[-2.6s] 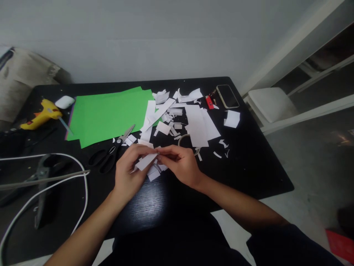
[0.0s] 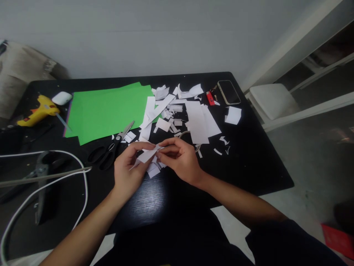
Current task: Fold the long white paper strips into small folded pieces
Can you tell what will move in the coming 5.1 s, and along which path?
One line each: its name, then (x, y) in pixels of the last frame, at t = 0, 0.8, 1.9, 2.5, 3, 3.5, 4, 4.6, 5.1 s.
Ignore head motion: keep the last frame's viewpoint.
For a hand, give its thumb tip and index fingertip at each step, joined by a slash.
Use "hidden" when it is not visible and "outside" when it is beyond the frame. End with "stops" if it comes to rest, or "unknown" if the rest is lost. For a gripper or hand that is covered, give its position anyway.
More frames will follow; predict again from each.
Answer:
creased white paper strip: (148, 154) (147, 155) (139, 151) (142, 157) (142, 158) (147, 157) (154, 142) (156, 142) (158, 142)
right hand: (155, 157)/(159, 147) (153, 155)/(156, 151) (156, 158)/(155, 145) (155, 158)/(154, 153) (155, 156)/(154, 155) (158, 156)/(157, 147) (163, 145)/(164, 143) (166, 142)/(165, 140) (167, 140)/(168, 138)

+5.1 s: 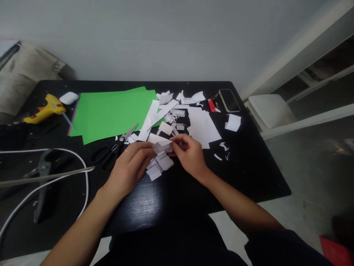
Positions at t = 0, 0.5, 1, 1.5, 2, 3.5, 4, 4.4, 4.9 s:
left hand: (150, 156)/(155, 154) (154, 155)/(156, 146) (158, 154)/(158, 147) (154, 156)/(160, 150) (152, 158)/(161, 150) (161, 154)/(156, 149) (156, 153)/(153, 146) stops
right hand: (170, 143)/(170, 141) (166, 144)/(170, 142) (164, 146)/(168, 144) (160, 153)/(166, 143) (160, 153)/(167, 142) (161, 152)/(167, 145) (160, 155)/(165, 143) (161, 154)/(161, 148) (161, 154)/(159, 148)

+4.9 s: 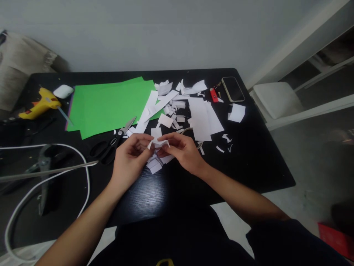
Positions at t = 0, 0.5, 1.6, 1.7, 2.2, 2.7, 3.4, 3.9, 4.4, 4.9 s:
creased white paper strip: (158, 141) (161, 142) (164, 147) (163, 148) (161, 142) (162, 137) (166, 139) (169, 143) (164, 137) (157, 136)
left hand: (156, 144)/(153, 140) (157, 148)/(154, 140) (154, 151)/(159, 143) (152, 150)/(159, 144) (150, 151)/(158, 146) (158, 148)/(156, 146) (154, 147)/(156, 147) (156, 149)/(158, 148) (152, 145)/(154, 144) (152, 144)/(153, 144)
right hand: (160, 147)/(158, 141) (158, 148)/(165, 139) (162, 148)/(163, 141) (162, 149)/(163, 141) (162, 144)/(162, 136) (159, 145)/(168, 133) (161, 145)/(173, 125) (161, 146)/(172, 128) (159, 145)/(169, 131) (158, 149)/(164, 140)

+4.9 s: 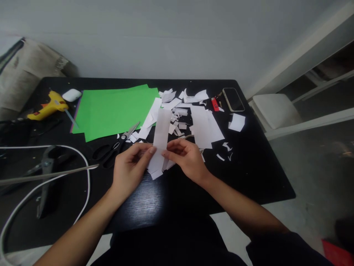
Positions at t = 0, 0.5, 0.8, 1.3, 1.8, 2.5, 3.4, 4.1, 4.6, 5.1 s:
creased white paper strip: (160, 142) (161, 139) (161, 141) (162, 138) (161, 149) (160, 152) (160, 150) (159, 147) (151, 145) (154, 145)
left hand: (155, 150)/(155, 149) (156, 150)/(156, 149) (155, 150)/(155, 148) (154, 150)/(154, 150) (150, 149)/(153, 150) (159, 152)/(155, 156) (158, 151)/(154, 158) (157, 148)/(153, 158) (147, 142)/(148, 154) (151, 145)/(149, 156)
right hand: (161, 155)/(167, 147) (162, 151)/(165, 149) (163, 150)/(166, 150) (163, 150)/(167, 149) (171, 141)/(169, 134) (161, 152)/(165, 150) (161, 151)/(162, 151) (165, 145)/(168, 145) unknown

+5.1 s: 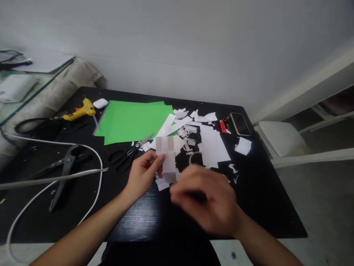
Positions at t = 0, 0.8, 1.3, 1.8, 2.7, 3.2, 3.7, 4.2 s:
creased white paper strip: (167, 157) (180, 157) (180, 158) (180, 161) (175, 160) (173, 168) (175, 164) (174, 161)
left hand: (165, 156)/(161, 166) (175, 175)/(176, 169) (175, 175)/(179, 172) (169, 167)/(165, 164) (171, 165)/(168, 168) (174, 164)/(169, 166) stops

